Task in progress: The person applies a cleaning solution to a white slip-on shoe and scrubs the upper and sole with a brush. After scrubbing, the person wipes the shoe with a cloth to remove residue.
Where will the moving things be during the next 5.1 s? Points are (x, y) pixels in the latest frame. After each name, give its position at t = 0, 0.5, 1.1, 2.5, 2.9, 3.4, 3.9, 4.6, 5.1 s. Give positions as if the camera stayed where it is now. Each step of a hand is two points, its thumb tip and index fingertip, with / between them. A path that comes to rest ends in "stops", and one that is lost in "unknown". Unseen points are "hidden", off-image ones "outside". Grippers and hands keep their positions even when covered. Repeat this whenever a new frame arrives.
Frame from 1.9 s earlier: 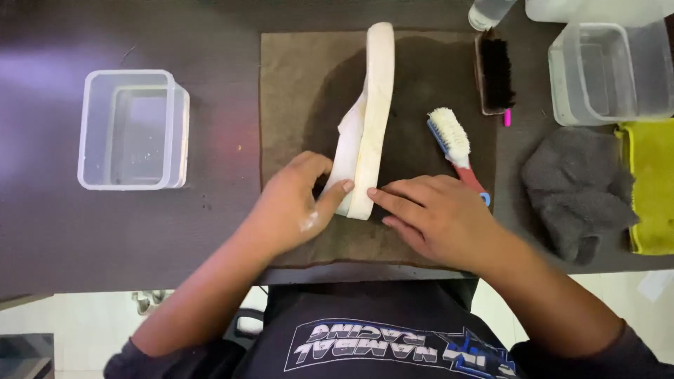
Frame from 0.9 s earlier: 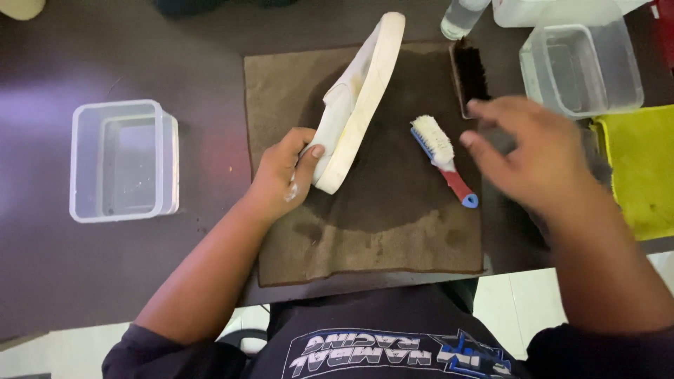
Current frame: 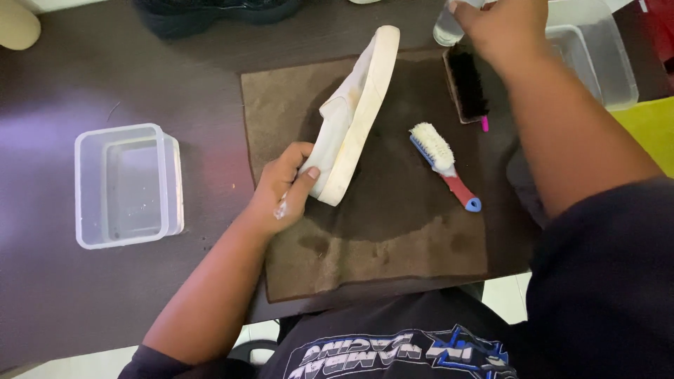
small clear flip-cap bottle: (451, 21) (492, 32) (499, 137) (496, 124) (491, 117) (489, 111) (494, 125) (495, 128) (536, 79)
right hand: (452, 3)/(481, 20) (479, 38)/(514, 1) (504, 160)/(503, 111) (517, 144)/(504, 97) (516, 139)/(502, 91) (510, 134)/(501, 83) (519, 144)/(506, 99) (511, 146)/(506, 100) (522, 115)/(543, 62)

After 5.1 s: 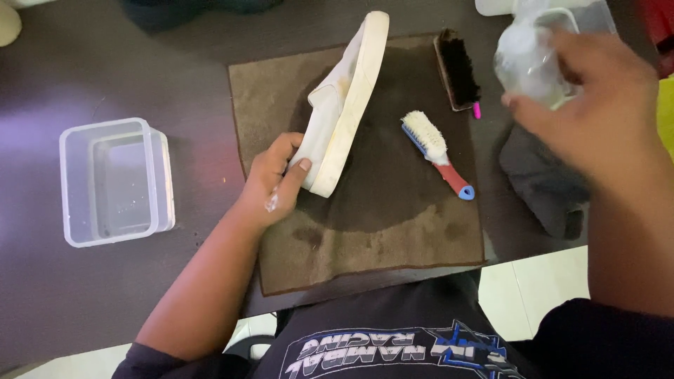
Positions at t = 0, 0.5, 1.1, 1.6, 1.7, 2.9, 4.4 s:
small clear flip-cap bottle: (529, 63) (464, 3) outside outside stops
blue and red scrub brush with white bristles: (435, 153) (435, 153) (435, 153) (435, 153) (435, 153) (441, 123) (578, 41)
right hand: (516, 101)/(536, 46) outside outside (468, 2)/(496, 3) (468, 25)/(496, 29) (448, 153)/(449, 133) (585, 62)/(586, 37)

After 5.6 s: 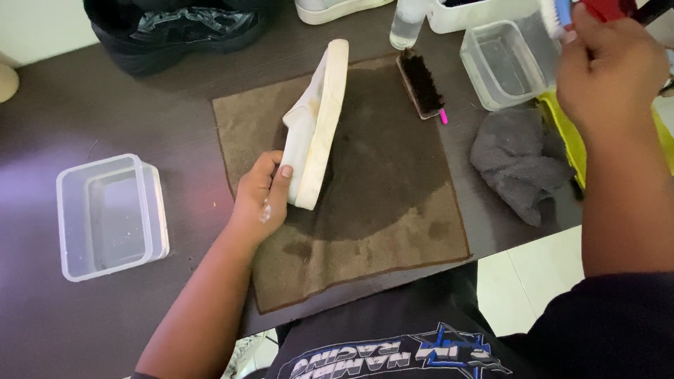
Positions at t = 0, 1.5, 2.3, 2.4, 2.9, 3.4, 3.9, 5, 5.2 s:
blue and red scrub brush with white bristles: (563, 16) (338, 118) (343, 99) (326, 134) (340, 127) (349, 93) (351, 87) (353, 88) (330, 146)
left hand: (286, 169)/(292, 166) (286, 166)/(291, 164) (295, 166)/(295, 165) stops
right hand: (572, 37)/(576, 7) (343, 81)/(351, 83) (346, 60)/(352, 62) (329, 88)/(337, 90) (337, 77)/(351, 79) (352, 48)/(366, 52) (359, 43)/(368, 49) (358, 48)/(372, 51) (331, 90)/(343, 94)

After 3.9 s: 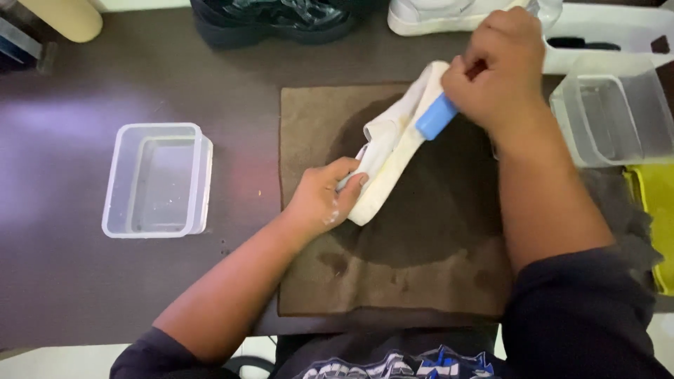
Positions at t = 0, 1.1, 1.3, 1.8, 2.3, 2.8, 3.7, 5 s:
blue and red scrub brush with white bristles: (441, 112) (443, 113) (403, 168) (429, 129) (436, 121) (407, 160) (405, 175) (445, 112)
right hand: (460, 67)/(471, 76) (459, 72)/(476, 80) (420, 110)/(432, 117) (446, 85)/(459, 92) (459, 81)/(472, 87) (421, 113)/(435, 123) (412, 121)/(428, 124) (463, 71)/(480, 80)

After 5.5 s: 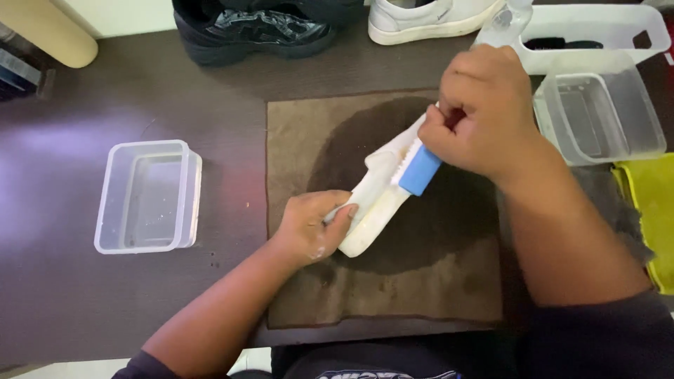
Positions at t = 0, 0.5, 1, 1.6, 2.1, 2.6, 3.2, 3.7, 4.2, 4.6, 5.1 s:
white slip-on shoe: (383, 181) (398, 181) (395, 180) (398, 181) (401, 183) (395, 181) (394, 185) (402, 185) (395, 183) (394, 182) (386, 173)
blue and red scrub brush with white bristles: (422, 165) (457, 150) (430, 179) (433, 179) (446, 164) (404, 208) (403, 212) (436, 177) (410, 198) (413, 196) (381, 239)
left hand: (350, 208)/(351, 210) (356, 213)/(357, 215) stops
right hand: (435, 111)/(458, 119) (475, 107)/(497, 119) (448, 140)/(466, 150) (459, 135)/(475, 149) (467, 120)/(487, 143) (429, 165)/(441, 175) (427, 162)/(440, 174) (455, 141)/(473, 154) (428, 160)/(440, 173) (430, 158)/(439, 173) (397, 183)/(407, 193)

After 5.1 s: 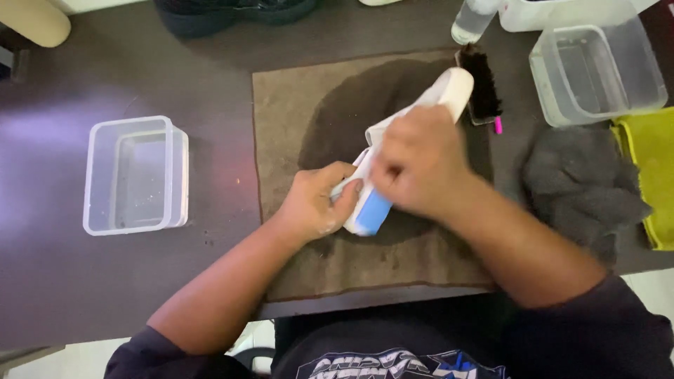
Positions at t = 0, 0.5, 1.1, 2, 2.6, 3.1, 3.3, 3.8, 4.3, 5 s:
white slip-on shoe: (379, 142) (385, 151) (393, 156) (390, 151) (392, 156) (396, 156) (388, 153) (390, 154) (394, 155) (386, 155)
blue and red scrub brush with white bristles: (375, 207) (397, 191) (444, 131) (427, 150) (431, 154) (454, 122) (398, 190) (419, 163) (451, 125) (404, 179)
right hand: (390, 150)/(400, 159) (406, 128)/(426, 144) (464, 86)/(488, 99) (455, 102)/(469, 116) (457, 99)/(473, 113) (478, 83)/(500, 94) (423, 128)/(438, 139) (446, 109)/(457, 120) (476, 81)/(495, 95) (425, 122)/(440, 135)

